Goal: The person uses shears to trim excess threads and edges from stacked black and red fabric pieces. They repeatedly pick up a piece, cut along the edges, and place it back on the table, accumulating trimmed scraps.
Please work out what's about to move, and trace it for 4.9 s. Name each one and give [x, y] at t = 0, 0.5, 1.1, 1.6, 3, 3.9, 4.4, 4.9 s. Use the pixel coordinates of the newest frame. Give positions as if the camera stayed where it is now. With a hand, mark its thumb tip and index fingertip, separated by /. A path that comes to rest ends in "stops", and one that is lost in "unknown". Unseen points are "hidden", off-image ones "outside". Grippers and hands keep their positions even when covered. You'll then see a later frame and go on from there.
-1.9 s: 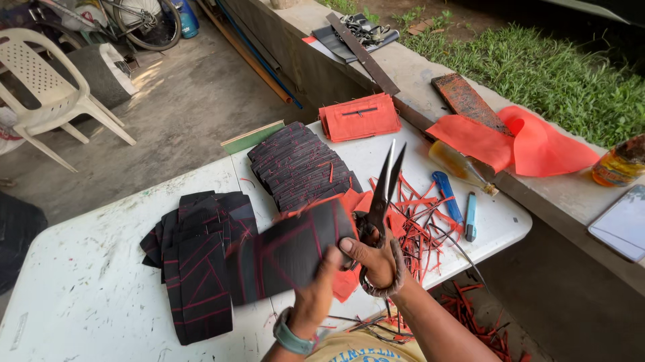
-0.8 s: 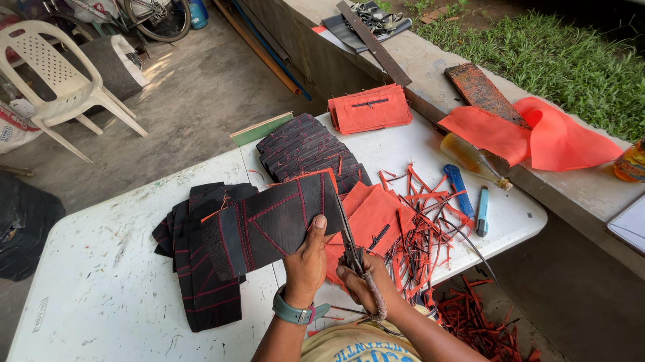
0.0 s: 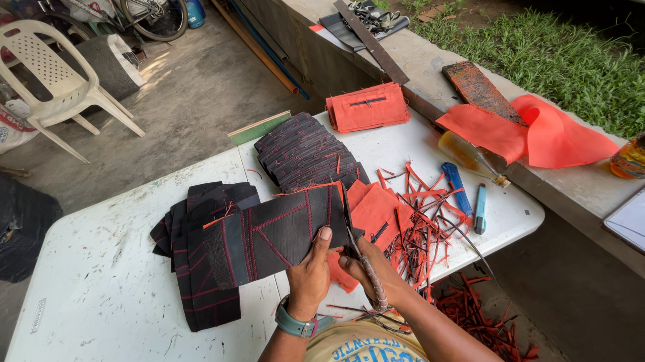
large metal shears: [357, 248] [356, 245] [352, 279] [349, 282] [356, 273] [355, 273] [360, 266] [354, 250]
black panel with red stitching: [277, 236] [274, 240] [257, 213] [268, 213] [288, 216] [288, 215] [301, 226] [319, 261]
left hand: [325, 231]/[327, 220] [330, 234]/[328, 224] [273, 259]/[280, 238] [285, 259]/[293, 227] [298, 241]/[289, 215] [300, 237]/[289, 211] [308, 245]/[300, 214] [315, 251]/[303, 220]
right hand: [344, 261]/[345, 250] [342, 252]/[352, 265] [350, 305]/[341, 298] [343, 303]/[336, 290] [347, 289]/[343, 282] [348, 288]/[338, 272] [342, 276]/[349, 285] [341, 262]/[329, 237]

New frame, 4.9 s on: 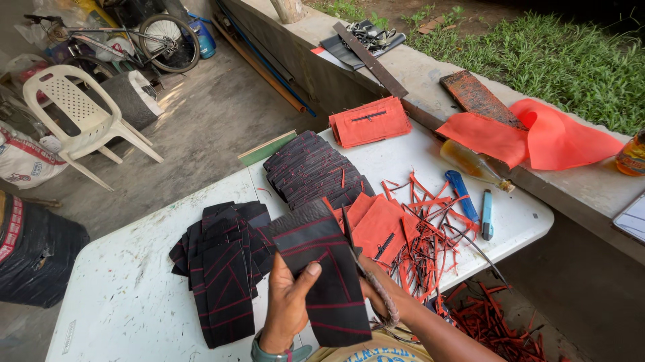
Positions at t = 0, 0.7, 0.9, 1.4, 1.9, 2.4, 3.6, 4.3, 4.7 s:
large metal shears: [358, 261] [361, 259] [360, 258] [378, 239] [389, 224] [406, 193] [456, 239] [438, 259] [443, 262]
black panel with red stitching: [322, 274] [325, 281] [324, 284] [309, 258] [320, 271] [337, 286] [240, 298] [250, 300] [250, 300]
orange fabric panel with zipper: [381, 235] [381, 235] [381, 235] [381, 235] [381, 235] [381, 235] [381, 235] [396, 255] [376, 259]
orange fabric panel with zipper: hidden hidden hidden hidden hidden hidden [343, 239] [343, 239] [336, 227]
left hand: [318, 264]/[306, 234] [321, 269]/[314, 240] [323, 272]/[318, 244] [304, 256]/[296, 234] [316, 266]/[309, 241] [333, 276]/[332, 247] [232, 280]/[206, 263] [399, 325]/[398, 280] [336, 262]/[345, 253]
right hand: [345, 274]/[333, 250] [349, 274]/[344, 264] [349, 274]/[347, 274] [357, 276]/[363, 262] [360, 251]/[370, 240] [372, 206]/[383, 204] [437, 261]/[446, 264] [458, 265]/[467, 265] [462, 272]/[470, 270]

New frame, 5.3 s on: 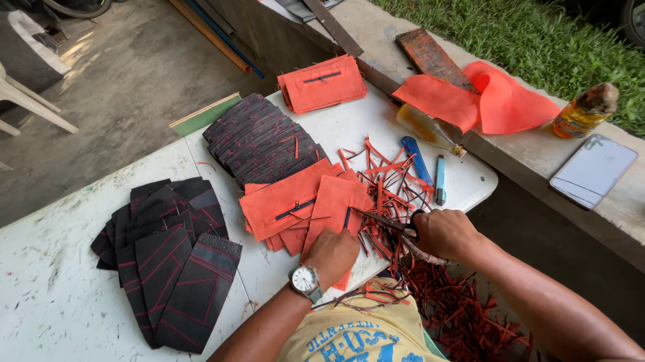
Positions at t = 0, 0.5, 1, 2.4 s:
large metal shears: [401, 227] [422, 237] [413, 241] [395, 246]
left hand: [348, 250]/[346, 252] [347, 234]/[346, 235] [342, 236]/[339, 237] [328, 253]/[326, 253]
right hand: [413, 232]/[427, 232] [437, 244]/[450, 232] [429, 248]/[433, 231] [417, 241]/[421, 235]

